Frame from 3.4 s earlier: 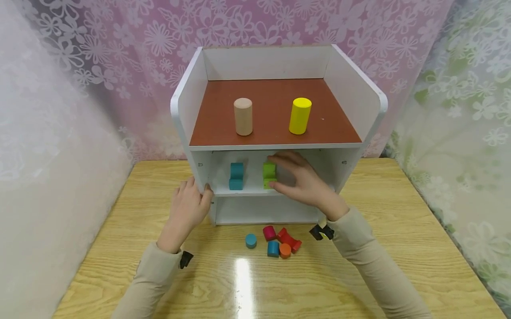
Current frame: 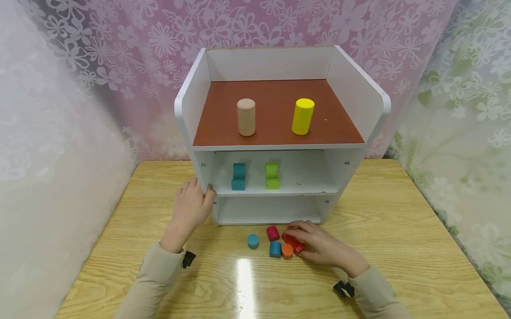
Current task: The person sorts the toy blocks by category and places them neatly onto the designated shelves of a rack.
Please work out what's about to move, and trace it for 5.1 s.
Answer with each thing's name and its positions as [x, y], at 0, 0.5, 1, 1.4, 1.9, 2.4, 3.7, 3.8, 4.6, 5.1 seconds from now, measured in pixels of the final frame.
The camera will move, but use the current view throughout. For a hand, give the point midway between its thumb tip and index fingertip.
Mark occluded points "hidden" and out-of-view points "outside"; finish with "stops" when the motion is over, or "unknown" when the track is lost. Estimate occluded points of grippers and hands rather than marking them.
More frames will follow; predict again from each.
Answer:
red arch block: [293, 243] [296, 246] [299, 245] [300, 241] [303, 224] [303, 186] [303, 177] stops
right hand: [296, 242] [299, 244] [301, 243] [303, 240] [305, 222] [307, 188] [308, 176] [308, 175] [293, 197] [270, 222]

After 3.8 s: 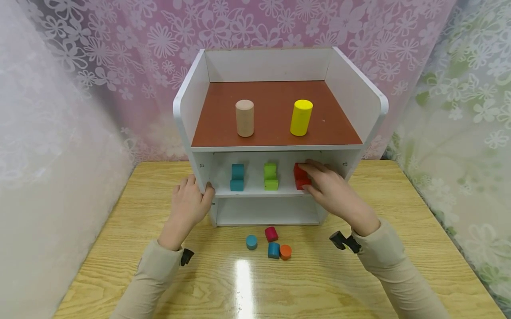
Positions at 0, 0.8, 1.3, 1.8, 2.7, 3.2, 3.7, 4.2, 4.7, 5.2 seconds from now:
short teal cylinder: [252, 242] [252, 242] [252, 242] [252, 242] [251, 242] [251, 239] [246, 221] [243, 211] stops
right hand: [306, 176] [291, 197] [268, 222] [259, 238] [254, 242] [252, 239] [249, 221] [245, 211] [245, 209] [248, 207]

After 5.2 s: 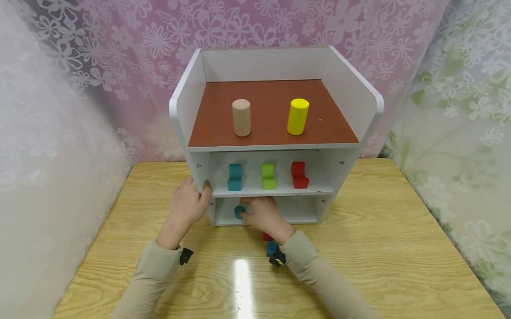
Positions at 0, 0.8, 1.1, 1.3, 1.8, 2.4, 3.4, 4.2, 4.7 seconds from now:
short magenta cylinder: [267, 237] [267, 237] [267, 234] [267, 232] [266, 231] [267, 227] [256, 213] stops
right hand: [245, 208] [268, 220] [272, 228] [272, 231] [270, 233] [268, 229] [258, 215] [259, 215] [263, 214]

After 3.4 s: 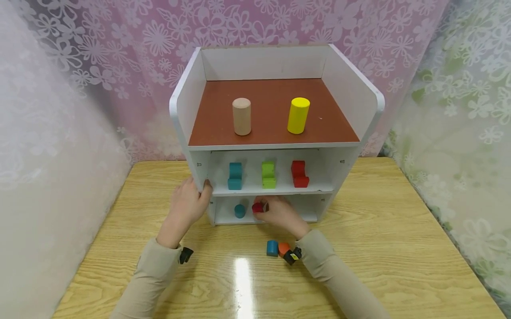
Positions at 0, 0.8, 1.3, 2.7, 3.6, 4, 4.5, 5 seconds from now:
short blue cylinder: [272, 248] [272, 248] [272, 248] [271, 244] [272, 234] [273, 230] [276, 218] [277, 209]
right hand: [260, 211] [260, 210] [265, 209] [272, 246] [274, 235] [276, 232] [278, 221] [279, 211]

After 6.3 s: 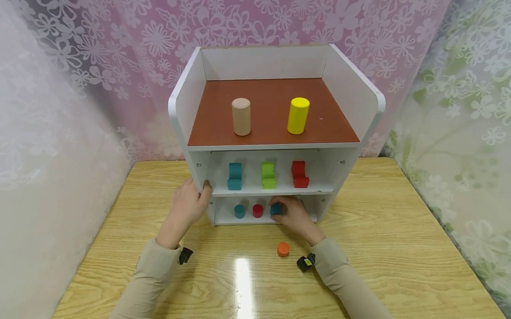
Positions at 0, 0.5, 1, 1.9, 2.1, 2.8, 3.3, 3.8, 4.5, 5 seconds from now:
short orange cylinder: [283, 249] [283, 249] [283, 249] [283, 249] [284, 249] [284, 245] [289, 229] [292, 214] stops
right hand: [276, 211] [275, 210] [278, 210] [284, 246] [285, 250] [286, 246] [291, 228] [295, 213] [296, 209] [295, 209]

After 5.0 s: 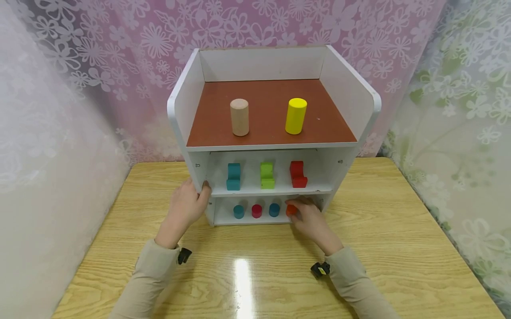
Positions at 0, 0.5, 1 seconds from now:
right hand: [294, 209] [295, 210] [298, 223]

